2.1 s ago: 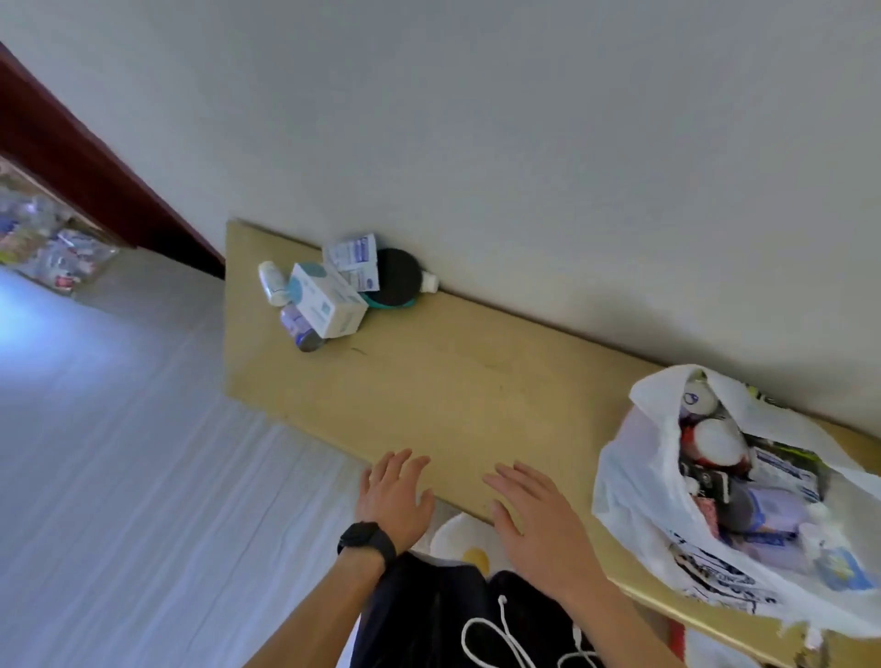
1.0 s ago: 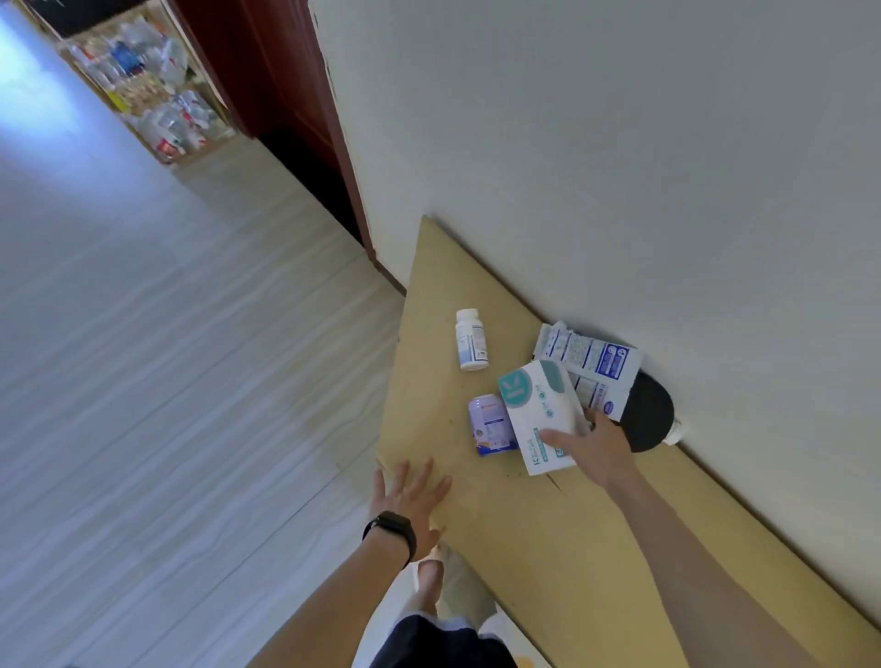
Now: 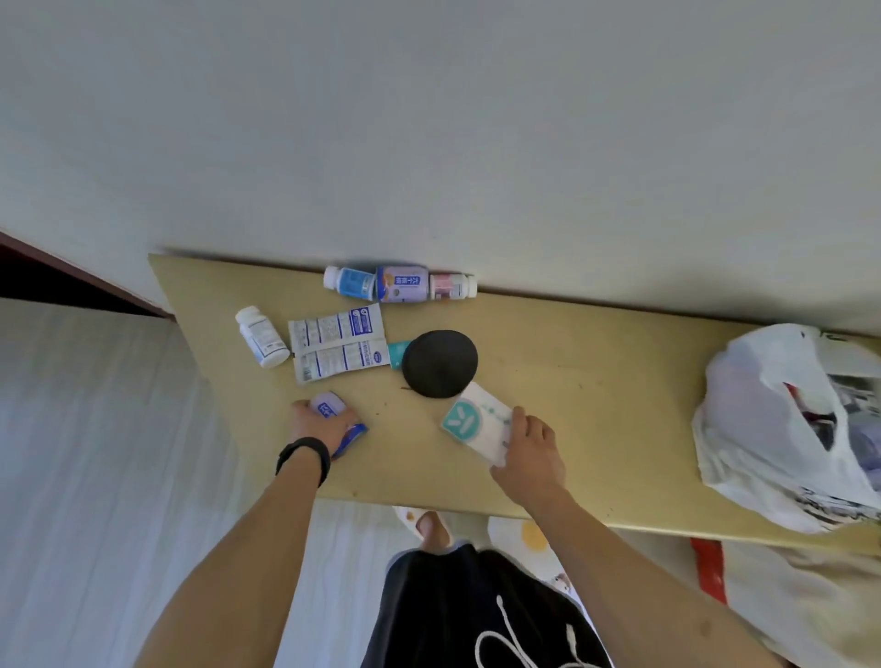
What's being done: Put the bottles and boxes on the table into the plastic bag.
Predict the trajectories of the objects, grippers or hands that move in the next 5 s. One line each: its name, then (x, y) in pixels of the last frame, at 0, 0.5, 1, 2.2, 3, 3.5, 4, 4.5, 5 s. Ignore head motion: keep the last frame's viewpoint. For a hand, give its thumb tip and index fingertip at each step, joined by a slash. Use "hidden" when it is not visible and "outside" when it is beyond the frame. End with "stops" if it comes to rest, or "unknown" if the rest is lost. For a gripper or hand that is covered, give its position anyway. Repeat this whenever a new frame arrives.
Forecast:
white and teal box: (480, 423) (665, 510) outside hidden hidden outside stops
purple can: (337, 420) (476, 468) (753, 449) (839, 450) (863, 400) (811, 349) stops
black round disc: (439, 364) (439, 364) (439, 364) (439, 364) (439, 364) (439, 364) (439, 364) (439, 364) (455, 411)
white plastic bag: (787, 427) (787, 427) (787, 427) (787, 427) (791, 431) (756, 419) (796, 423) (780, 417) (780, 417)
left hand: (357, 412)/(316, 407) (505, 481)/(489, 461) (864, 486)/(815, 451) outside outside outside outside (590, 551)/(563, 506) (415, 498)/(395, 454)
right hand: (494, 464)/(518, 411) (657, 549)/(629, 506) outside outside outside outside outside (685, 547)/(648, 519) (468, 434)/(483, 393)

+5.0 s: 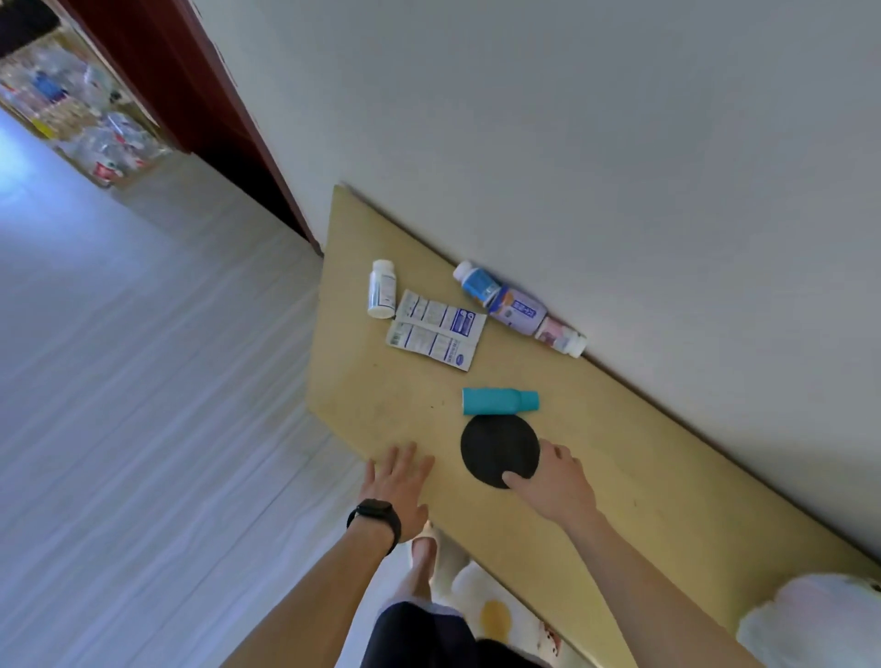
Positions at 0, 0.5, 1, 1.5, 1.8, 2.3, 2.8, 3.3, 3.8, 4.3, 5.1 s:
black round disc: (500, 449) (492, 460) (578, 552) outside outside outside stops
teal bottle: (500, 401) (500, 401) (537, 374) (540, 449) (674, 554) outside outside outside outside stops
printed flat pouch: (436, 329) (436, 329) (436, 329) (436, 329) (436, 329) (436, 329) (436, 329) (436, 329) (436, 329) (436, 329) (449, 361)
white plastic bag: (815, 623) (815, 623) (815, 623) (815, 623) (815, 623) (815, 623) outside outside outside stops
left hand: (426, 499)/(430, 450) (426, 450)/(430, 422) (511, 415)/(529, 369) (555, 472)/(544, 438) (739, 605)/(704, 536) outside outside outside (599, 658)/(607, 589) (430, 509)/(430, 460) (435, 372)/(458, 347)
right hand: (505, 473)/(538, 447) (502, 455)/(531, 442) (596, 556)/(602, 557) outside outside outside outside outside outside (515, 524)/(545, 469) (533, 511)/(548, 520)

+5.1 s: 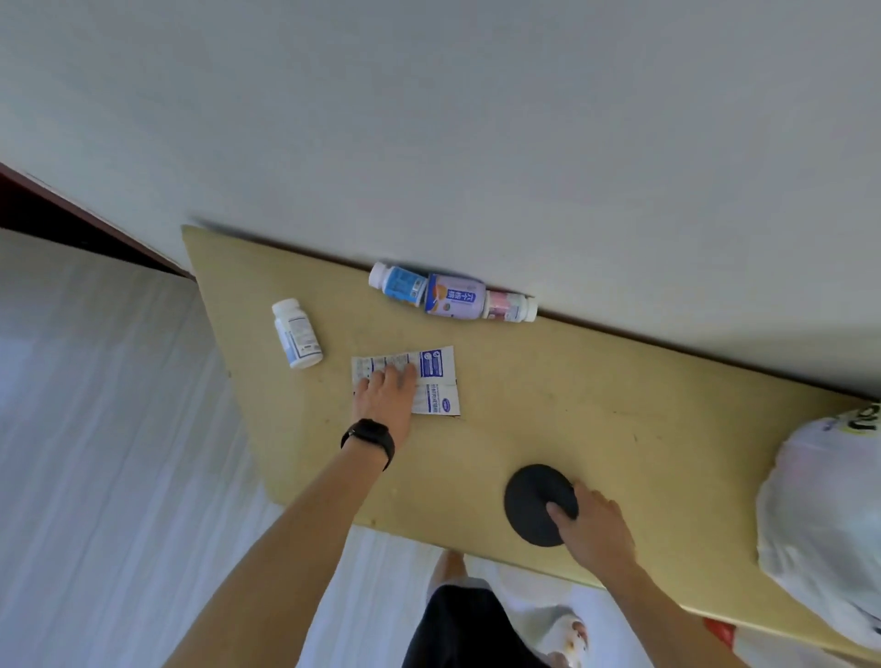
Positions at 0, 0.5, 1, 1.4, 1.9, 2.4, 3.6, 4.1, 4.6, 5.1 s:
black round disc: (540, 504) (712, 551) outside outside hidden hidden hidden hidden hidden hidden
printed flat pouch: (406, 381) (559, 477) (809, 540) outside outside outside outside stops
white plastic bag: (823, 521) (823, 521) (823, 521) (823, 521) (823, 521) (857, 513) (845, 510) outside outside outside
left hand: (396, 401)/(409, 361) (551, 476)/(552, 474) (755, 505)/(755, 519) outside outside outside outside outside outside outside
right hand: (552, 500)/(568, 497) (691, 536)/(701, 530) outside outside outside outside outside outside outside outside

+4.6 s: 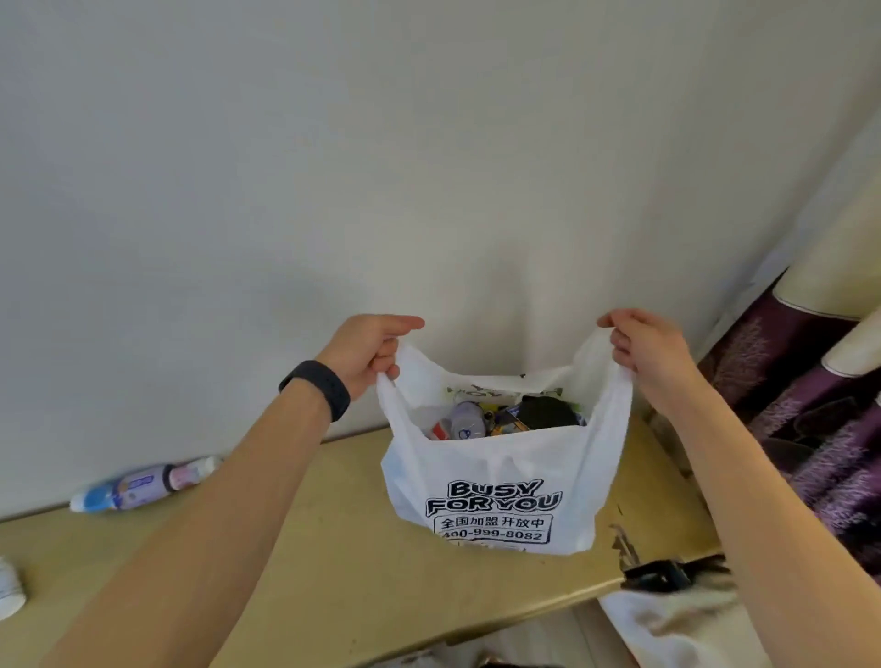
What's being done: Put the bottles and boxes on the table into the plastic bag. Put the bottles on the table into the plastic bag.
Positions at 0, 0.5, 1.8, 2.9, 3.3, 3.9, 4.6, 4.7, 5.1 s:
purple can: (140, 486) (140, 486) (140, 486) (140, 486) (125, 491) (124, 557) (185, 590) (219, 592) (421, 491)
white pill bottle: (8, 590) (8, 590) (8, 590) (8, 590) (8, 590) outside (135, 610) (169, 588) (323, 462)
white plastic bag: (498, 455) (498, 429) (500, 421) (515, 418) stops
left hand: (406, 330)/(422, 329) (399, 376)/(415, 363) (434, 414)/(440, 375) outside/(90, 651) outside/(58, 658) outside (144, 615)/(133, 614) (178, 592)/(171, 589) (334, 467)/(335, 457)
right hand: (615, 315)/(597, 327) (613, 330)/(602, 353) (551, 398)/(558, 359) (174, 573)/(172, 541) (119, 517)/(120, 473) (115, 572)/(122, 533) (157, 606)/(183, 600) (193, 603)/(219, 600) (415, 497)/(425, 479)

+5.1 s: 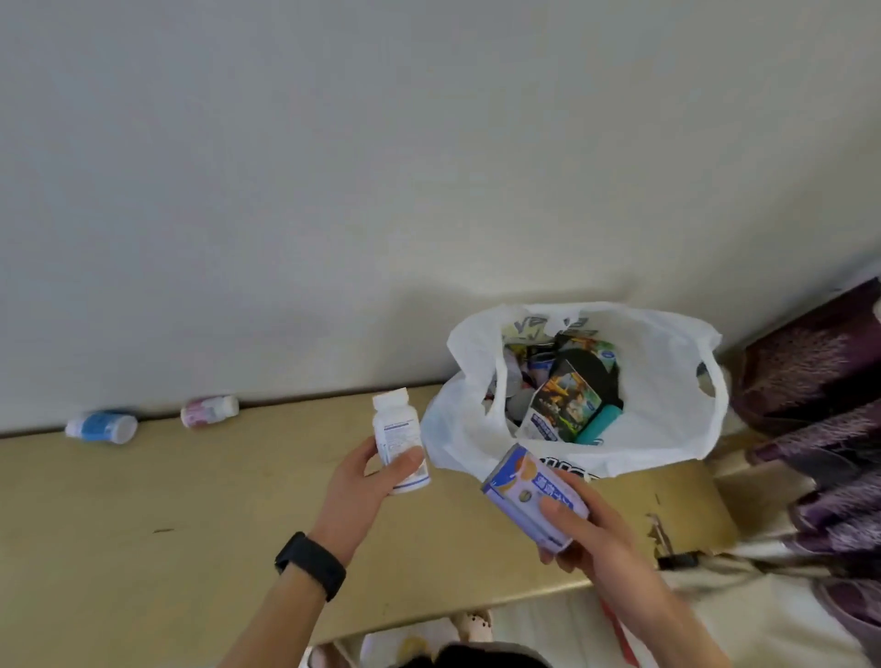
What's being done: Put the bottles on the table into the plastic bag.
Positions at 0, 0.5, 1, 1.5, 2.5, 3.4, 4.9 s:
purple can: (534, 499) (527, 392) (533, 404) (538, 417) stops
white pill bottle: (399, 441) (504, 371) (544, 419) (563, 386) (580, 401) stops
pink-label pill bottle: (209, 410) (209, 410) (209, 410) (209, 410) (209, 410) (218, 462) (605, 458)
blue-label pill bottle: (102, 427) (102, 427) (102, 427) (102, 427) (102, 427) (102, 427) (480, 478)
white plastic bag: (578, 393) (578, 393) (578, 393) (553, 394) stops
left hand: (425, 454)/(411, 436) (547, 397)/(526, 375) (582, 450)/(552, 417) (520, 406)/(512, 358) (282, 625)/(272, 592) (96, 527)/(65, 494) (486, 479)/(462, 438)
right hand: (537, 509)/(529, 481) (524, 403)/(532, 371) (562, 410)/(555, 391) (570, 419)/(587, 374) (354, 569)/(341, 556) (215, 478)/(232, 452) (612, 452)/(598, 480)

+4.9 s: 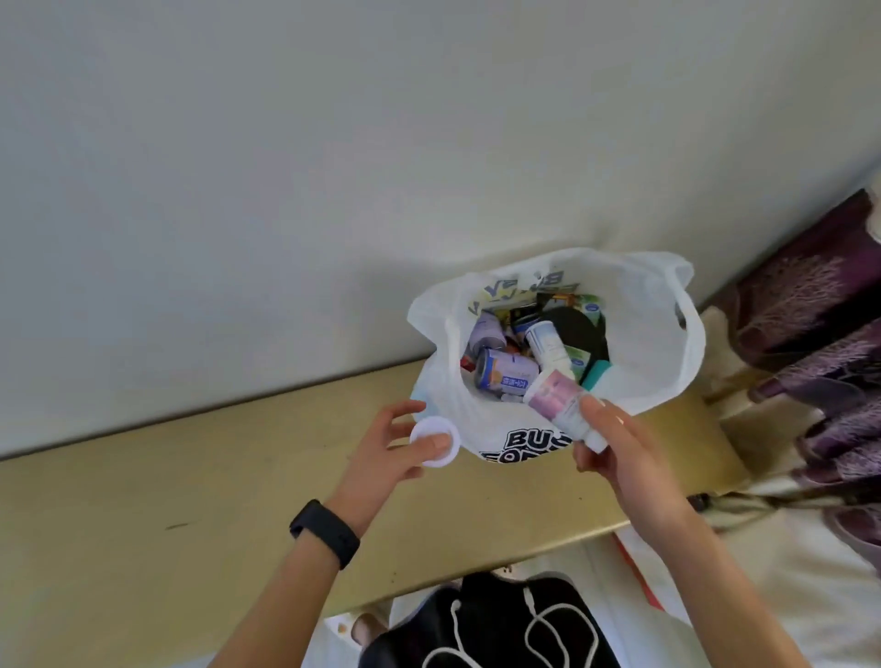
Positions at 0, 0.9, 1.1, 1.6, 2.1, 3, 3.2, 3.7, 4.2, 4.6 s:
pink-label pill bottle: (566, 408) (567, 356) stops
blue-label pill bottle: (435, 441) (522, 435) (539, 450) (585, 368) (498, 371) (631, 475) stops
white plastic bag: (553, 354) (553, 354) (553, 354) (546, 354) (523, 358) (509, 360) (505, 360) (508, 382) (496, 383) (477, 391)
left hand: (447, 442)/(429, 405) (535, 445)/(482, 372) (548, 468)/(500, 385) (453, 339)/(445, 377) (458, 326)/(454, 350) (433, 318)/(447, 304) (436, 272)/(453, 268) (407, 346)/(447, 367) (436, 344)/(457, 357) (378, 368)/(393, 383)
right hand: (573, 401)/(566, 431) (529, 403)/(496, 408) (530, 420)/(509, 408) (554, 346)/(556, 338) (496, 376)/(501, 357) (638, 255)/(635, 264) (632, 227)/(601, 243) (728, 313)/(720, 347) (648, 369)/(640, 367) (651, 259)/(644, 296)

